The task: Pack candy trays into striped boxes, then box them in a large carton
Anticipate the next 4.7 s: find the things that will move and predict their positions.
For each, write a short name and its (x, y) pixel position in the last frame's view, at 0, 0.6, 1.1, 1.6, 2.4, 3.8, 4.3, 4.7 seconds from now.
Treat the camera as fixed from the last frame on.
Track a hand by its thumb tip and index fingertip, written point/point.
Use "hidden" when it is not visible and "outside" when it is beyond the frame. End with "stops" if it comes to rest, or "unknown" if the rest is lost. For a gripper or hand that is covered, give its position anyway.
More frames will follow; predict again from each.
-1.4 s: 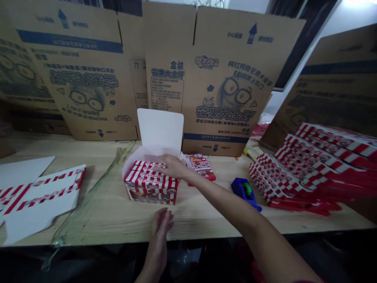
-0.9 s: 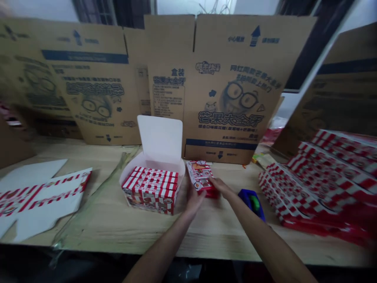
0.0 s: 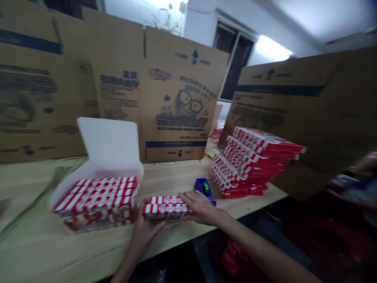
pair of striped candy trays: (167, 208) (177, 208) (174, 212) (174, 212) (175, 224) (176, 223) (169, 222) (172, 222)
small stack of striped candy trays: (268, 141) (268, 141) (265, 139) (235, 156) (184, 185) (175, 204) (168, 203) (170, 203)
left hand: (165, 217)/(150, 197) (166, 219)/(161, 208) (163, 224)/(159, 213) (163, 225)/(158, 215) (159, 240)/(153, 218) (159, 229)/(144, 198) (159, 229)/(144, 197) (159, 246)/(144, 199)
right hand: (185, 218)/(179, 195) (313, 138)/(312, 149) (290, 140)/(296, 146) unknown

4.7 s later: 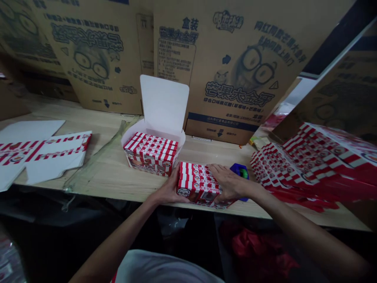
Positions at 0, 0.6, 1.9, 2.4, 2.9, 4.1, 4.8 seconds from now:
pair of striped candy trays: (203, 190) (209, 192) (199, 191) (198, 192) (193, 123) (156, 130) (160, 130)
small stack of striped candy trays: (203, 175) (208, 176) (199, 176) (199, 178) (203, 107) (156, 115) (159, 115)
left hand: (188, 203)/(181, 163) (189, 202)/(184, 166) (191, 200)/(184, 165) (187, 212)/(182, 171) (164, 147)/(158, 143) (157, 171)/(156, 145) (160, 173)/(155, 148)
right hand: (214, 202)/(202, 168) (246, 179)/(228, 170) (212, 194)/(202, 167) (213, 194)/(201, 167) (205, 127)/(201, 88) (164, 122)/(154, 113) (164, 124)/(159, 109)

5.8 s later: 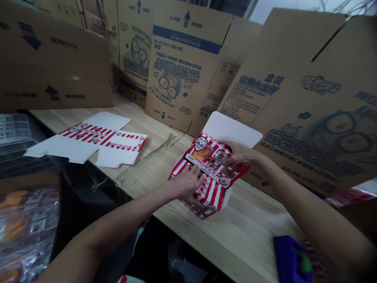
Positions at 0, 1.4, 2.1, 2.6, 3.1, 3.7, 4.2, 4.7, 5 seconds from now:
red-and-white striped box with lid: (203, 185) (203, 185) (203, 185) (203, 185) (203, 185) (203, 185) (203, 185) (220, 202) (218, 202)
pair of striped candy trays: (214, 161) (206, 165) (206, 166) (203, 168) (203, 169) (204, 170) (208, 166) hidden hidden
small stack of striped candy trays: (219, 149) (211, 155) (208, 158) (206, 160) (206, 161) (206, 163) (212, 161) hidden hidden
left hand: (199, 204)/(201, 179) (201, 204)/(201, 182) (209, 161)/(205, 152) (205, 175)/(203, 153) (205, 175)/(201, 155) (206, 185)/(203, 161) (188, 138)/(196, 138) (200, 171)/(199, 167) (202, 176)/(198, 162)
right hand: (224, 163)/(214, 145) (208, 163)/(208, 147) (207, 163)/(206, 152) (203, 168)/(205, 155) (202, 165)/(204, 156) (200, 173)/(204, 160) (244, 173)/(241, 164) (246, 190)/(239, 178) (238, 191)/(241, 177)

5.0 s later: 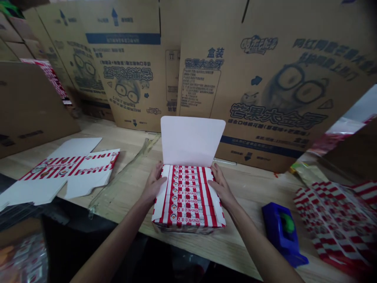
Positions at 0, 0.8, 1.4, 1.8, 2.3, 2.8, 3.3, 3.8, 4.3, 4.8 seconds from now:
red-and-white striped box with lid: (188, 198) (189, 205) (186, 202) (185, 202) (186, 207) (189, 208) (188, 206) (191, 205) (189, 203) (186, 200)
left hand: (168, 177)/(166, 163) (179, 205)/(179, 182) (188, 236)/(192, 200) (172, 227)/(183, 209) (170, 225)/(178, 207) (174, 228)/(179, 208) (167, 235)/(172, 217) (226, 228)/(230, 214) (220, 228)/(225, 225) (216, 228)/(220, 230)
right hand: (209, 179)/(213, 162) (206, 194)/(200, 181) (193, 237)/(188, 195) (195, 228)/(187, 199) (200, 224)/(190, 209) (205, 219)/(194, 213) (212, 234)/(208, 207) (221, 224)/(229, 216) (218, 226)/(226, 216) (193, 229)/(221, 212)

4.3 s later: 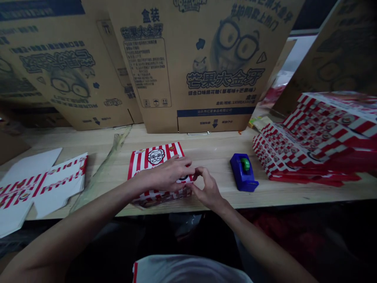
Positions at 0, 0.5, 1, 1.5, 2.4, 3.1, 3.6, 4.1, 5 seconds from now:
strip of clear tape: hidden hidden hidden hidden hidden hidden (249, 188) (216, 186) (156, 182)
left hand: (188, 183)/(192, 180) (185, 185)/(190, 185) (183, 184)/(186, 188) (185, 186)/(195, 188) (153, 192)/(158, 183) (152, 187)/(154, 180) (152, 187)/(154, 180) (151, 186)/(155, 180) (157, 189)/(154, 180)
right hand: (188, 183)/(193, 173) (173, 194)/(191, 172) (180, 190)/(192, 172) (180, 190)/(192, 170) (180, 180)/(173, 177) (250, 176)/(251, 181) (254, 187)/(254, 190) unknown

